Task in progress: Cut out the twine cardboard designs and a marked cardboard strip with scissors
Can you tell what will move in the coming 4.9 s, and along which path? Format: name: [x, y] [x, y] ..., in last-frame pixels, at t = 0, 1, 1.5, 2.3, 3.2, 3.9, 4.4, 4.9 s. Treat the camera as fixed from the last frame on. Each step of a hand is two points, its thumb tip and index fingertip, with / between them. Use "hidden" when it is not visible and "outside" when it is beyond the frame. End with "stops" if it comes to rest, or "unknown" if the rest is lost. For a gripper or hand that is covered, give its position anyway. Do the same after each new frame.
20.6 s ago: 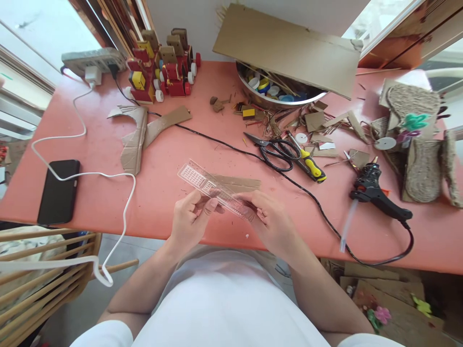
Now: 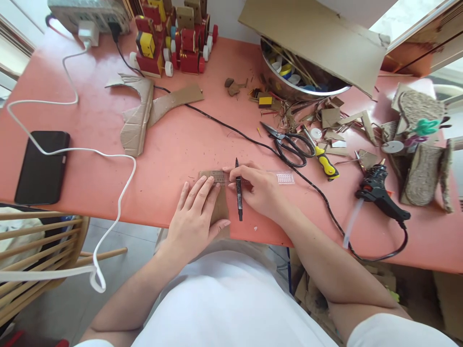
clear plastic ruler: [249, 178] [248, 176] [248, 176] [246, 177] [239, 177] [217, 183] [211, 195] [207, 194]
rectangular cardboard strip: [216, 204] [216, 204] [216, 204] [216, 202] [216, 204] [213, 189] stops
black marker pen: [239, 190] [239, 190] [238, 190] [239, 155] [271, 189] [235, 200] [251, 230] [237, 229]
left hand: [223, 216]/[220, 182] [224, 216]/[220, 182] [220, 216]/[220, 182] [222, 213]/[219, 183] [220, 215]/[219, 180] [206, 216]/[209, 191] [213, 209]/[221, 176] [207, 208]/[218, 183]
right hand: [234, 180]/[229, 187] [232, 181]/[230, 187] [231, 181]/[229, 187] [203, 159]/[208, 173] [256, 184]/[253, 183] [215, 195]/[226, 193] [233, 219]/[238, 225] [217, 223]/[219, 223]

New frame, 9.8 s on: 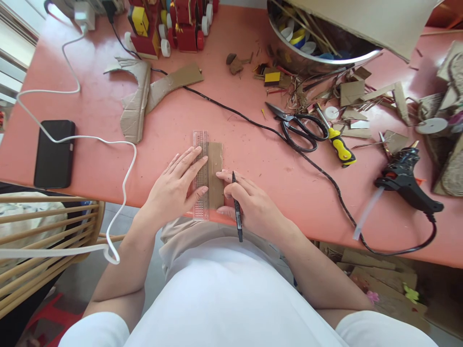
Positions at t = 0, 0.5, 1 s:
black marker pen: [237, 206] [272, 155] [241, 158]
right hand: [215, 206]/[223, 205] [231, 130]/[220, 156] [206, 135]/[209, 150]

